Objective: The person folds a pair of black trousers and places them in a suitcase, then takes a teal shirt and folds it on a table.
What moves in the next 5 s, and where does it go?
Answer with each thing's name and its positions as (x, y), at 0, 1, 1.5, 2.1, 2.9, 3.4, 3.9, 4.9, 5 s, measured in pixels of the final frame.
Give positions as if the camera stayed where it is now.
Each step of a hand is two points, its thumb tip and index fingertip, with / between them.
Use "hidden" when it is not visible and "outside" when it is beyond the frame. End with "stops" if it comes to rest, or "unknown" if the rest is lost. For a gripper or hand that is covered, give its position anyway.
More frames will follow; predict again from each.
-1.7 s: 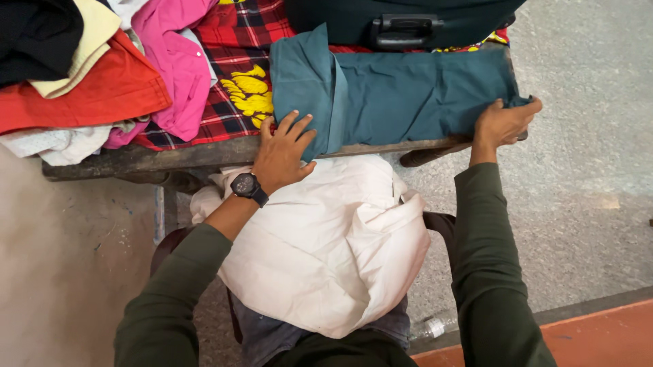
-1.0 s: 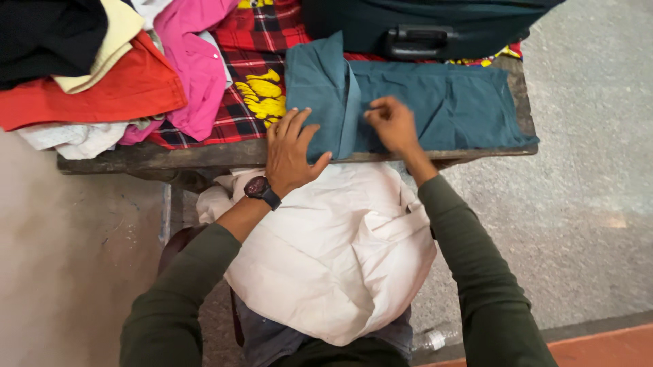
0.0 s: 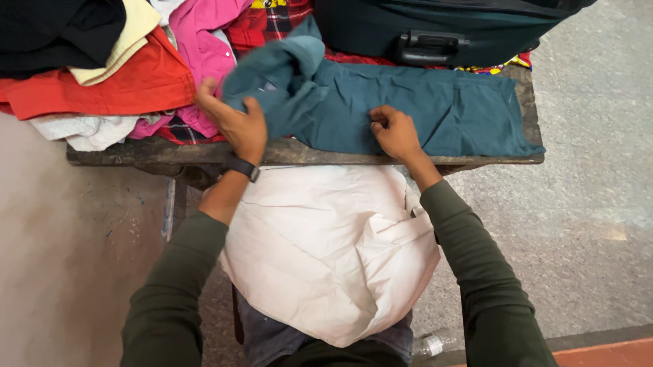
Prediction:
teal shirt: (386, 105) (373, 107) stops
left hand: (245, 97)/(208, 80) (223, 73)/(222, 78) (252, 95)/(236, 73) (295, 142)/(298, 97) (314, 147)/(319, 111) (301, 137)/(312, 123) (307, 137)/(311, 125) stops
right hand: (375, 124)/(373, 113) (370, 130)/(368, 117) (369, 132)/(367, 119) (382, 121)/(395, 98) (440, 99)/(466, 80) (408, 116)/(436, 86) (378, 148)/(389, 99) (383, 157)/(389, 100) (383, 157)/(389, 100)

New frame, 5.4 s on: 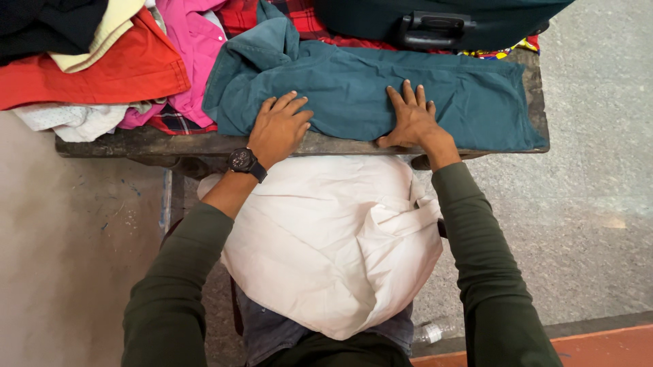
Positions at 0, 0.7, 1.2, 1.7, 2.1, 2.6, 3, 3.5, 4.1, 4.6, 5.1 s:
teal shirt: (369, 94) (368, 93) (369, 93) (367, 93) (367, 94) (367, 93) (368, 92) (370, 94) (366, 93) (373, 104) (372, 107)
left hand: (307, 127)/(309, 115) (307, 126)/(309, 115) (307, 127)/(310, 114) (307, 128)/(309, 115) (306, 128)/(309, 114) (306, 129)/(309, 114) (305, 129)/(309, 113) (309, 125)/(300, 121) (287, 102)/(277, 91) (312, 141)/(276, 139) (335, 177)/(351, 138)
right hand: (382, 148)/(389, 88) (381, 150)/(390, 88) (392, 139)/(392, 89) (393, 145)/(390, 90) (392, 146)/(390, 90) (392, 145)/(390, 90) (382, 146)/(390, 88) (409, 94)/(419, 70) (429, 85)/(437, 80) (458, 110)/(457, 120) (470, 124)/(475, 121)

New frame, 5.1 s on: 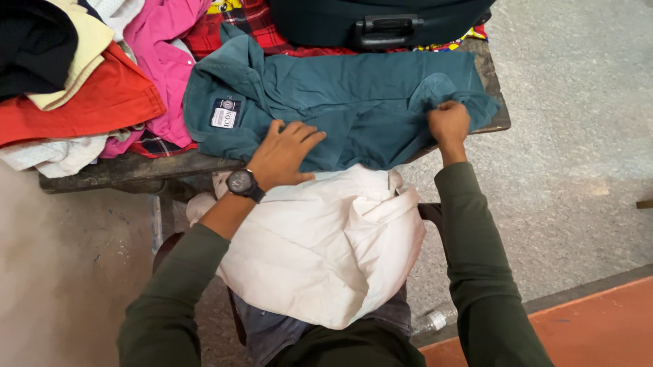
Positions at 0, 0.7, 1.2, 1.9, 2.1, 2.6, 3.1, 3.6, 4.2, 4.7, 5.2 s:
teal shirt: (339, 108) (335, 119) (334, 122) (334, 120) (334, 121) (335, 122) (335, 123) (333, 128) (330, 130) (327, 138) (322, 141)
left hand: (311, 177)/(320, 138) (326, 190)/(297, 187) (312, 185)/(305, 180) (300, 161)/(300, 148) (301, 148)/(290, 129) (296, 154)/(290, 125) (296, 154)/(291, 125) (292, 156)/(290, 129) (281, 147)/(283, 130) (280, 147)/(281, 133) (254, 129)/(244, 103)
right hand: (435, 113)/(440, 110) (473, 103)/(483, 92) (444, 107)/(461, 101) (420, 111)/(437, 100) (429, 108)/(445, 97) (431, 109)/(448, 93) (439, 82)/(454, 85) (281, 223)/(297, 222) (290, 211)/(293, 203) (284, 365)/(263, 344) (355, 119)/(365, 87)

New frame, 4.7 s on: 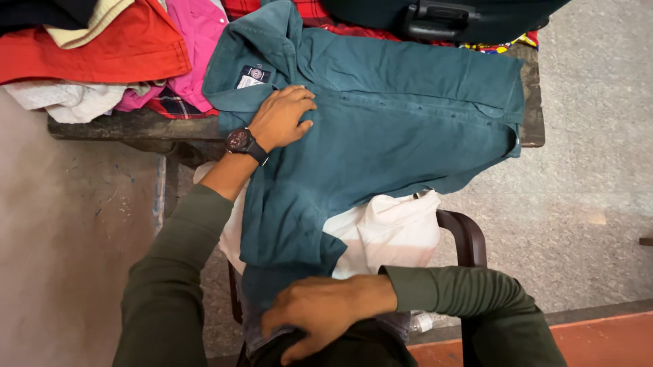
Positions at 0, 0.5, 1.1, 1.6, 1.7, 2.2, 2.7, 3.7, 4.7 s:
left hand: (308, 125)/(312, 110) (285, 101)/(281, 71) (278, 96)/(290, 68) (286, 91)/(290, 72) (287, 93)/(299, 65) (287, 96)/(299, 73) stops
right hand: (289, 352)/(270, 328) (391, 108)/(408, 76) (389, 106)/(392, 90) (400, 86)/(411, 79) (411, 78)/(420, 73) (479, 94)/(508, 87) (499, 94)/(510, 96) (486, 75)/(504, 74) (503, 77)/(512, 76)

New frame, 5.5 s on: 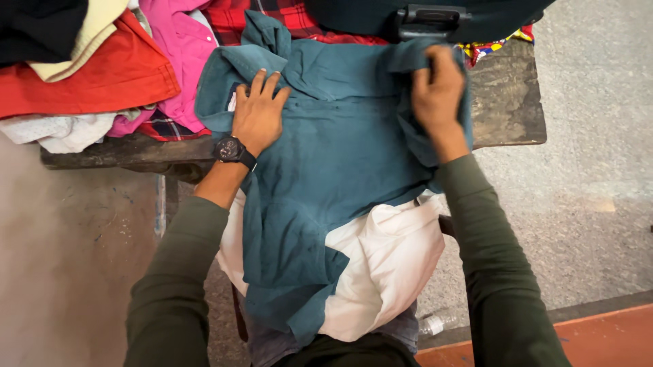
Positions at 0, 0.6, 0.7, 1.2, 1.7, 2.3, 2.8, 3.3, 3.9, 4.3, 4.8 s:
left hand: (277, 109)/(287, 90) (276, 111)/(287, 92) (277, 110)/(289, 91) (278, 109)/(288, 92) (278, 112)/(288, 93) (281, 110)/(290, 93) (279, 107)/(268, 80) (276, 106)/(264, 74) (261, 96)/(237, 60) (260, 97)/(219, 54) (260, 95)/(214, 58)
right hand: (421, 62)/(425, 56) (431, 77)/(452, 83) (407, 102)/(431, 99) (482, 49)/(472, 36) (409, 84)/(422, 83) (406, 66)/(411, 73) (338, 138)/(352, 143) unknown

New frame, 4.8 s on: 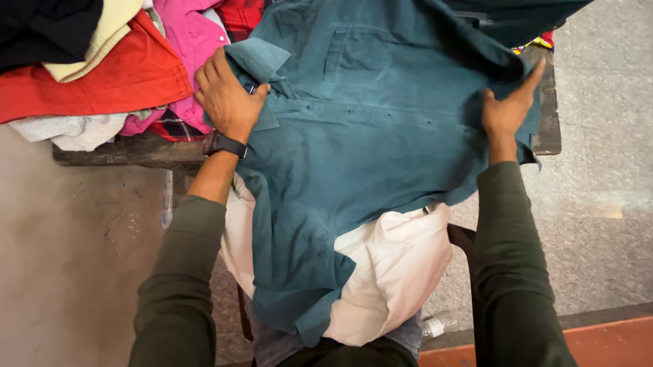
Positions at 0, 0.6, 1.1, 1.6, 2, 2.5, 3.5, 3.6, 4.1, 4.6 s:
teal shirt: (357, 129) (352, 126) (353, 124) (354, 127) (356, 123) (362, 124) (368, 131) (367, 131) (371, 123) (369, 125)
left hand: (266, 88)/(221, 49) (263, 90)/(259, 51) (271, 93)/(273, 67) (287, 91)/(283, 79) (246, 73)/(223, 53) (255, 70)/(253, 50) (325, 133)/(322, 115) (322, 131)/(323, 117) (375, 162)/(376, 155) outside
right hand: (492, 94)/(554, 65) (431, 90)/(446, 78) (456, 93)/(473, 80) (374, 117)/(374, 108) (394, 118)/(402, 111) (384, 119)/(389, 99) (354, 126)/(348, 97) (350, 129)/(343, 102) (347, 133)/(339, 109) (345, 131)/(339, 108)

